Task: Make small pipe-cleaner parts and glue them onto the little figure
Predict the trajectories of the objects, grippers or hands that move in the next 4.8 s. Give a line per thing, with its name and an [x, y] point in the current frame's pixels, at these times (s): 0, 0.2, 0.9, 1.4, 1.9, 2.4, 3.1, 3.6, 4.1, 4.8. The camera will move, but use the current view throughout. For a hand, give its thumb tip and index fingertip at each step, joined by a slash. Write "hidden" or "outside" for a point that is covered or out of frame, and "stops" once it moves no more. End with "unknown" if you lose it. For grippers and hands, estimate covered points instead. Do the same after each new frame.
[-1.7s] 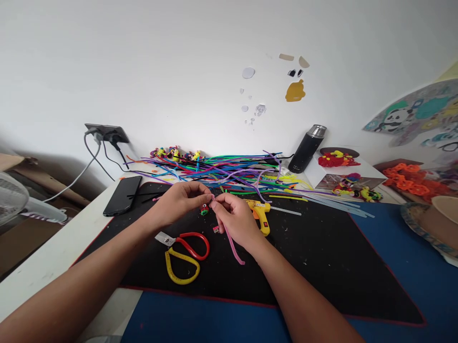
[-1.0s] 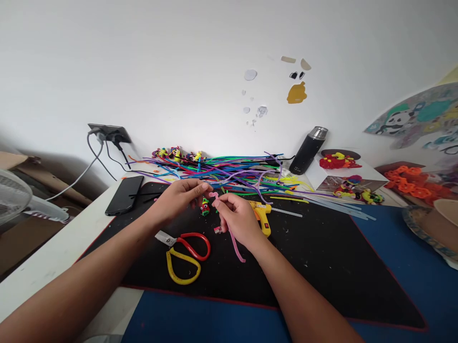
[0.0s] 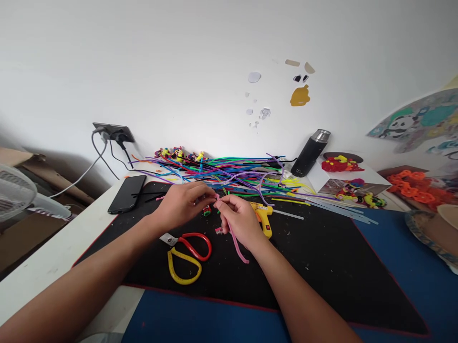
pink pipe cleaner: [233, 233] [233, 235] [233, 235] [232, 234] [230, 233] [161, 200] [175, 216] [194, 227] [189, 222] [210, 188]
small red nail clipper: [220, 230] [220, 230] [220, 230] [220, 230] [220, 230] [220, 230] [216, 217] [221, 215] [223, 201] [224, 210]
left hand: [214, 198]/[214, 199] [213, 198]/[215, 198] [212, 200]/[215, 198] [215, 197]/[217, 196] [224, 199]/[219, 203] [188, 161]/[181, 174] [210, 183]/[199, 196] [219, 197]/[215, 203] [220, 194]/[213, 201] [213, 188]/[213, 183]
right hand: [215, 201]/[216, 209] [215, 202]/[215, 209] [216, 202]/[216, 208] [214, 202]/[214, 209] [214, 200]/[214, 210] [219, 204]/[217, 212] [216, 223]/[223, 222] [212, 205]/[219, 211] [214, 202]/[220, 210] [220, 194]/[215, 209]

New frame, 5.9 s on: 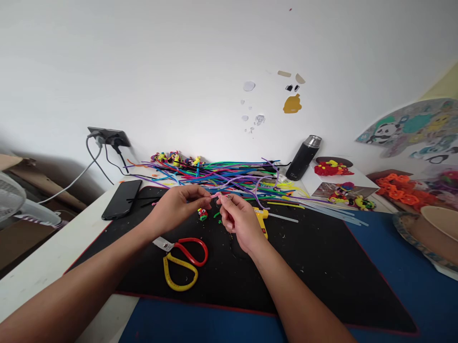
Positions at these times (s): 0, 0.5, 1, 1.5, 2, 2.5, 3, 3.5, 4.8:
pink pipe cleaner: [213, 196] [214, 193] [217, 198] [220, 199] [221, 202] [220, 201] [216, 198] [212, 197] [208, 199]
left hand: [213, 200]/[211, 204] [213, 198]/[210, 202] [217, 201]/[214, 204] [216, 204]/[215, 207] [216, 206]/[216, 211] [215, 205]/[214, 209] [214, 202]/[213, 205] [213, 196]/[207, 206] [208, 199]/[199, 206]
right hand: [221, 195]/[220, 205] [216, 199]/[216, 216] [212, 203]/[223, 221] [212, 210]/[222, 224] [213, 210]/[223, 226] [212, 208]/[222, 222] [206, 210]/[219, 224] [213, 202]/[219, 217] [210, 204]/[219, 221]

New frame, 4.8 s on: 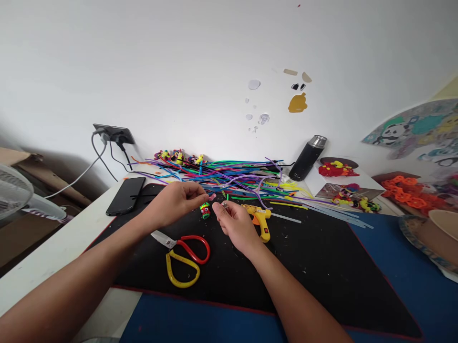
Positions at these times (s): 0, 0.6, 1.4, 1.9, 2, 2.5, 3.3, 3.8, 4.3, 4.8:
pink pipe cleaner: [211, 197] [211, 205] [210, 211] [210, 210] [210, 210] [210, 210] [212, 209] [214, 210] [211, 204] [211, 202]
small red nail clipper: [225, 206] [221, 215] [219, 216] [217, 217] [218, 217] [217, 217] [216, 218] [215, 221] [219, 216] [225, 203]
left hand: [211, 198]/[202, 205] [212, 207]/[203, 212] [207, 213]/[200, 218] [210, 211]/[201, 217] [210, 211]/[200, 217] [211, 211]/[201, 218] [214, 210]/[204, 217] [216, 213]/[205, 219] [211, 204]/[199, 212] [215, 202]/[200, 209]
right hand: [213, 202]/[222, 220] [210, 213]/[221, 227] [210, 217]/[221, 228] [210, 218]/[219, 229] [209, 218]/[219, 229] [209, 220]/[219, 231] [207, 220]/[219, 232] [207, 222]/[216, 233] [207, 216]/[222, 228] [216, 201]/[218, 209]

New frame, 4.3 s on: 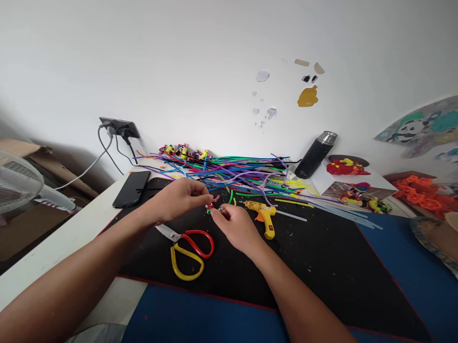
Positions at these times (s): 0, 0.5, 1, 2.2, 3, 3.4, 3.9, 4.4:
pink pipe cleaner: [215, 199] [217, 197] [218, 197] [216, 205] [219, 198] [214, 191] stops
small red nail clipper: [224, 212] [231, 199] [234, 197] [232, 199] [238, 195] [234, 197] [213, 214] [222, 215]
left hand: [216, 199]/[204, 206] [221, 197]/[204, 204] [221, 197]/[207, 206] [218, 207]/[208, 211] [222, 202]/[212, 206] [214, 193]/[206, 199] stops
right hand: [211, 211]/[226, 223] [221, 196]/[222, 204] [224, 193]/[225, 202] [220, 198]/[220, 207] [227, 192]/[223, 199] [221, 195]/[219, 202] [212, 218]/[210, 210] [183, 251]/[191, 236]

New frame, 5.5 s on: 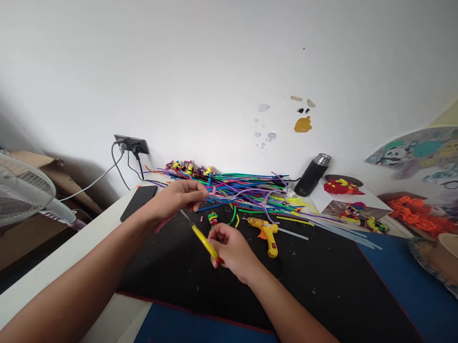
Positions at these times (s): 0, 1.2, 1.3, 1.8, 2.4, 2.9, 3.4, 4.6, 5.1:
pink pipe cleaner: [179, 210] [180, 215] [180, 215] [182, 216] [190, 223] [190, 226] [191, 227] [179, 239] [175, 240]
red and yellow scissors: [203, 238] [223, 232] [221, 232] [219, 236] [225, 234] [226, 233] [227, 233] [214, 252] [211, 253]
left hand: [213, 194]/[202, 202] [210, 185]/[206, 192] [209, 186]/[205, 192] [207, 189]/[204, 197] [218, 198]/[213, 206] [217, 202]/[214, 209] [218, 204]/[216, 210] [200, 226]/[196, 231] [199, 227]/[195, 232]
right hand: [202, 242]/[211, 241] [226, 214]/[218, 224] [223, 218]/[213, 225] [214, 225]/[207, 230] [215, 221]/[213, 231] [214, 220]/[216, 234] [212, 222]/[217, 233] [198, 250]/[201, 249] [198, 250]/[201, 253]

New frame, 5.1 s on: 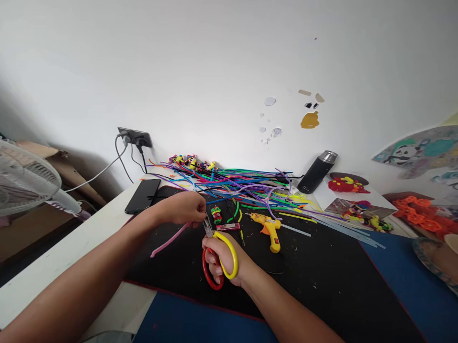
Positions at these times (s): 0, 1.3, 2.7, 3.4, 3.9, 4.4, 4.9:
pink pipe cleaner: [179, 232] [184, 211] [188, 212] [185, 212] [176, 206] [180, 207] [191, 213]
red and yellow scissors: [215, 246] [215, 241] [215, 242] [215, 243] [207, 243] [203, 246] [204, 254]
left hand: [203, 220]/[199, 225] [198, 211]/[199, 212] [201, 207]/[196, 211] [201, 198]/[197, 201] [201, 181]/[196, 184] [208, 189]/[209, 187] [223, 200]/[216, 199]
right hand: [201, 242]/[204, 245] [210, 225]/[198, 241] [222, 214]/[192, 243] [226, 215]/[189, 241] [190, 246]/[192, 241] [202, 256]/[200, 231] [204, 260]/[201, 241]

